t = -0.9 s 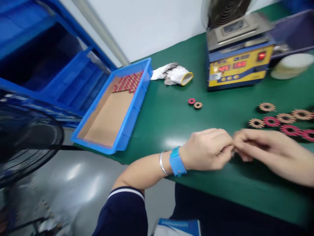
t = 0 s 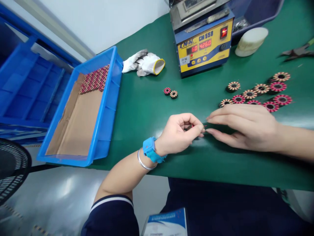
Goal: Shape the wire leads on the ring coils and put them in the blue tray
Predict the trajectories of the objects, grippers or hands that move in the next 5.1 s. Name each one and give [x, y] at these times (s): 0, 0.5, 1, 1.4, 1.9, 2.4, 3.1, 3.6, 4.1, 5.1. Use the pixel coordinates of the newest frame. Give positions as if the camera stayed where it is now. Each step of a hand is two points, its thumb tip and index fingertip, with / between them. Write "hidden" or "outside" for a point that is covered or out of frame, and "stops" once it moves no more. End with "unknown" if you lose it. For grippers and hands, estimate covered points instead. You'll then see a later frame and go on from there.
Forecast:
red ring coil: hidden [192, 126] [194, 126] [197, 125] [191, 110] [196, 115] [195, 115] [201, 115] [200, 115] [198, 112]
left hand: [211, 130]/[202, 131] [206, 127]/[201, 133] [202, 122]/[200, 118] [203, 132]/[201, 109] [200, 114]/[188, 102] [206, 118]/[196, 105] [205, 114]/[195, 103] [205, 117]/[195, 101] [208, 124]/[194, 99] [209, 118]/[196, 108]
right hand: [209, 130]/[209, 127] [209, 128]/[209, 128] [212, 126]/[210, 123] [207, 126]/[209, 130] [223, 112]/[229, 115] [226, 104]/[231, 109] [208, 130]/[219, 125] [211, 123]/[211, 114] [216, 117]/[219, 111] [206, 123]/[209, 114]

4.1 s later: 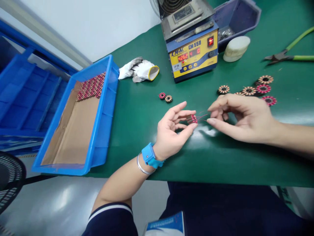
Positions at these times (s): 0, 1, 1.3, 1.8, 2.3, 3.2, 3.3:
red ring coil: [193, 119] [191, 115] [196, 122] [196, 123] [198, 123] [203, 124] [201, 125]
left hand: [201, 126]/[187, 103] [201, 121]/[190, 111] [210, 128]/[190, 124] [214, 130]/[190, 126] [213, 123]/[186, 134] [214, 126]/[193, 124] [209, 121]/[191, 125]
right hand: [208, 120]/[210, 114] [200, 126]/[201, 117] [198, 129]/[197, 125] [197, 129]/[200, 124] [197, 140]/[196, 129] [200, 140]/[202, 124] [199, 139]/[202, 124]

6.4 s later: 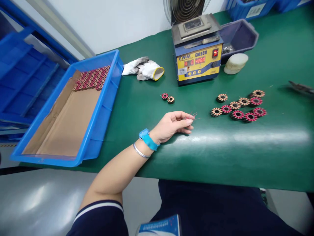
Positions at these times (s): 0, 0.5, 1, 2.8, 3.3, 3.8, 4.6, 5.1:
red ring coil: hidden hidden hidden [188, 123] [192, 122] [207, 126] [231, 112] [231, 112]
green-handled cutting pliers: hidden hidden [221, 134] [219, 135] [261, 119] [312, 99] stops
left hand: [197, 123]/[193, 120] [196, 123]/[193, 120] [200, 122]/[195, 121] [200, 127]/[197, 122] [195, 128]/[197, 115] [205, 130]/[206, 113] [221, 121]/[205, 89] [215, 117]/[213, 98]

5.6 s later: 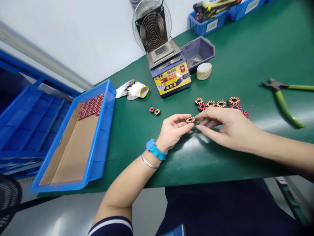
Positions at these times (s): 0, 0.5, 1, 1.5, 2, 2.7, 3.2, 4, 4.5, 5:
copper ring coil: [190, 120] [190, 126] [191, 127] [193, 129] [195, 134] [195, 136] [197, 139] [201, 137] [209, 131] [212, 117]
left hand: [200, 126]/[192, 118] [196, 132]/[192, 122] [198, 134]/[192, 124] [201, 140]/[194, 126] [198, 146]/[197, 132] [199, 147]/[195, 133] [203, 150]/[196, 133] [200, 142]/[198, 124] [207, 136]/[204, 121] [210, 134]/[204, 117]
right hand: [200, 129]/[197, 126] [193, 132]/[192, 127] [192, 135]/[193, 128] [195, 136]/[196, 130] [196, 129]/[200, 133] [199, 134]/[202, 135] [197, 137]/[200, 139] [202, 140]/[201, 139] [226, 139]/[251, 93] [222, 119]/[224, 97]

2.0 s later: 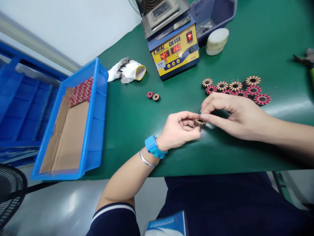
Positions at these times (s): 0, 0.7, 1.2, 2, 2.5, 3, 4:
copper ring coil: [200, 123] [199, 125] [202, 129] [206, 126] [215, 119] [221, 103] [221, 103]
bunch of red and copper ring coils: [256, 90] [256, 90] [256, 90] [256, 90] [256, 90] [251, 94] [251, 103]
left hand: [202, 136]/[202, 120] [204, 137]/[199, 122] [208, 140]/[200, 122] [203, 131]/[203, 111] [212, 124]/[210, 107] [217, 123]/[211, 103] [219, 125]/[213, 109]
right hand: [202, 118]/[207, 122] [206, 123]/[209, 124] [203, 127]/[205, 129] [207, 130]/[205, 129] [235, 128]/[280, 69] [232, 105]/[238, 76] [233, 110]/[246, 88]

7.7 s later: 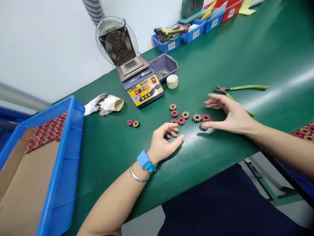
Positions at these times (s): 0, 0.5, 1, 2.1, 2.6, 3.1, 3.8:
copper ring coil: [204, 127] [208, 121] [208, 121] [208, 121] [208, 121] [208, 121] [199, 119]
copper ring coil: [197, 118] [200, 117] [194, 144] outside outside hidden hidden
red ring coil: [206, 119] [207, 114] [207, 114] [207, 114] [207, 114] [207, 114] [193, 117]
left hand: [184, 136]/[179, 127] [185, 137]/[180, 125] [209, 160]/[191, 143] [187, 149]/[189, 153] [186, 148]/[188, 149] [193, 147]/[189, 149] [179, 131]/[169, 126]
right hand: [202, 128]/[204, 97] [195, 121]/[197, 116] [196, 145]/[192, 141] outside outside [252, 144]/[266, 122] [185, 129]/[182, 114]

